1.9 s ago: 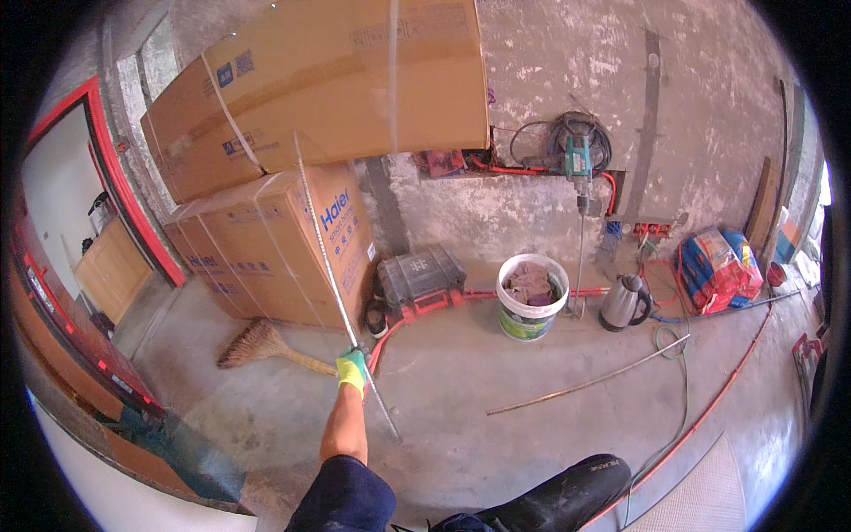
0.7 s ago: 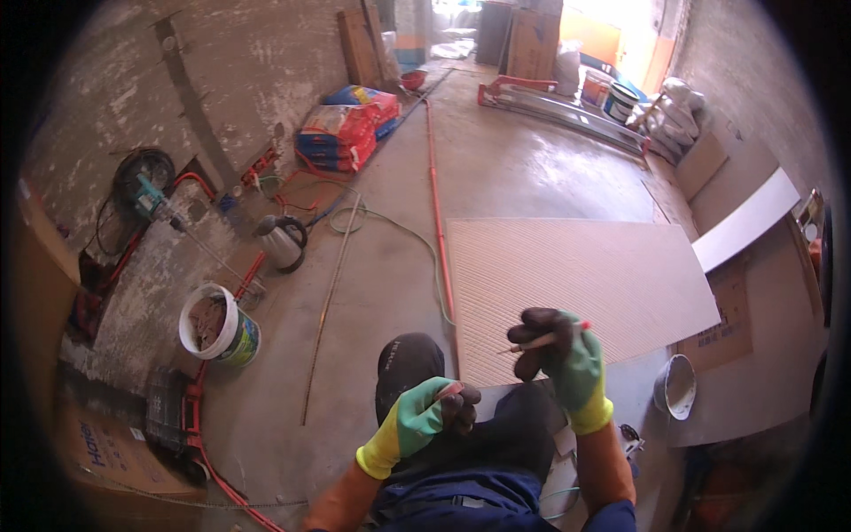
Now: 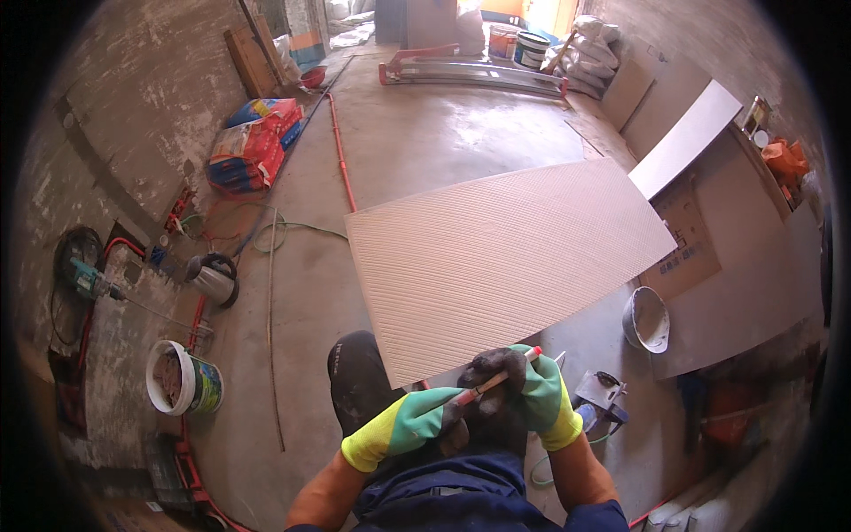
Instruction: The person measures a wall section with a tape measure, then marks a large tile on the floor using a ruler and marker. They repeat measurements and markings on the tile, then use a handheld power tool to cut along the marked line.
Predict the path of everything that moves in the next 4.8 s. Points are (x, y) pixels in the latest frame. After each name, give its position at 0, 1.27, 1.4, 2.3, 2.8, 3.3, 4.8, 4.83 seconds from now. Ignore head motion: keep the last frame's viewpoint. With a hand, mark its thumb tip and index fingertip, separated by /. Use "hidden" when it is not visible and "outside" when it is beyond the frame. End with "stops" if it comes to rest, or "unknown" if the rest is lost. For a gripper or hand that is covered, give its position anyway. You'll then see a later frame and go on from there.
marker with red ends: (499, 378) (514, 485) (511, 481) (507, 461) stops
left hand: (450, 411)/(473, 391) (502, 459)/(499, 452) (501, 455)/(498, 450) (501, 452)/(497, 447) (498, 459)/(495, 453) (502, 455)/(495, 448) (498, 461)/(490, 457) (498, 460)/(491, 455)
right hand: (509, 363)/(487, 360) (519, 502)/(513, 504) (516, 494)/(512, 494) (510, 462)/(509, 470) (514, 463)/(513, 464) stops

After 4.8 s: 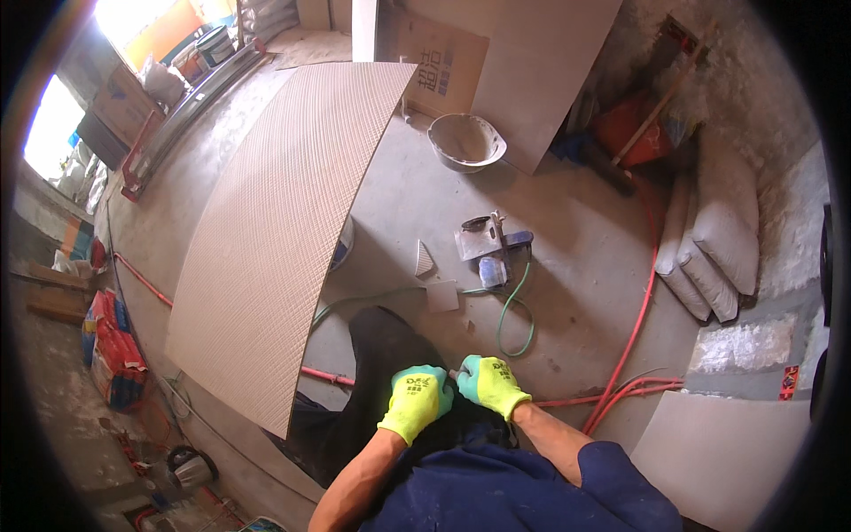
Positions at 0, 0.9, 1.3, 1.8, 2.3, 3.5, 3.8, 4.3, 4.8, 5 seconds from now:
large beige textured tile: (277, 233) (277, 233) (294, 243) (301, 261) (304, 300) (280, 321) (270, 332) (271, 343) (263, 351) (263, 351)
handheld electric tile saw: (485, 246) (485, 246) (499, 251) (501, 255) (453, 270) (348, 207) (240, 231) (230, 247) stops
left hand: (447, 387)/(440, 387) (436, 394)/(431, 386) (265, 427)/(258, 424) (253, 455)/(258, 452) (262, 498)/(270, 503) (249, 488)/(251, 487) (248, 489)/(251, 488) (235, 480)/(237, 482) stops
right hand: (457, 372)/(466, 373) (470, 358)/(469, 360) (535, 240)/(542, 247) (533, 242)/(529, 251) (488, 250)/(485, 259) (404, 199)/(387, 188) (246, 232)/(240, 219) (223, 242)/(221, 239) (225, 251)/(215, 249) (226, 247)/(215, 245)

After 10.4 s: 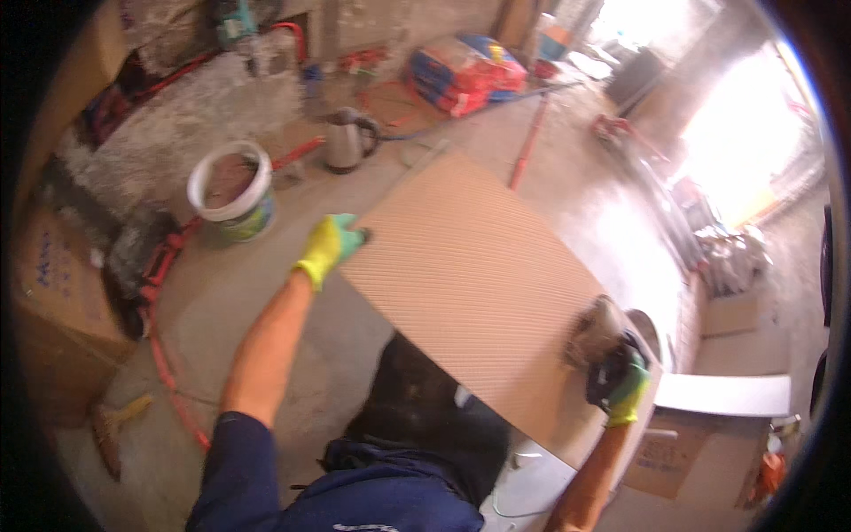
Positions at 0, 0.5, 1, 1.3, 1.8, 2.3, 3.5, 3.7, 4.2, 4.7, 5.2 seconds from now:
handheld electric tile saw: (602, 346) (603, 350) (601, 353) (599, 358) (597, 361) (594, 364) (590, 376) (589, 378) (587, 382) (585, 385) (583, 390)
right hand: (626, 350)/(622, 336) (624, 359)/(618, 345) (615, 365)/(617, 352) (621, 369)/(616, 357) (615, 371)/(615, 358) (602, 379)/(612, 365) (617, 388)/(610, 375) (610, 394)/(608, 381) (607, 398)/(606, 383) (602, 404)/(601, 390) (606, 404)/(602, 389)

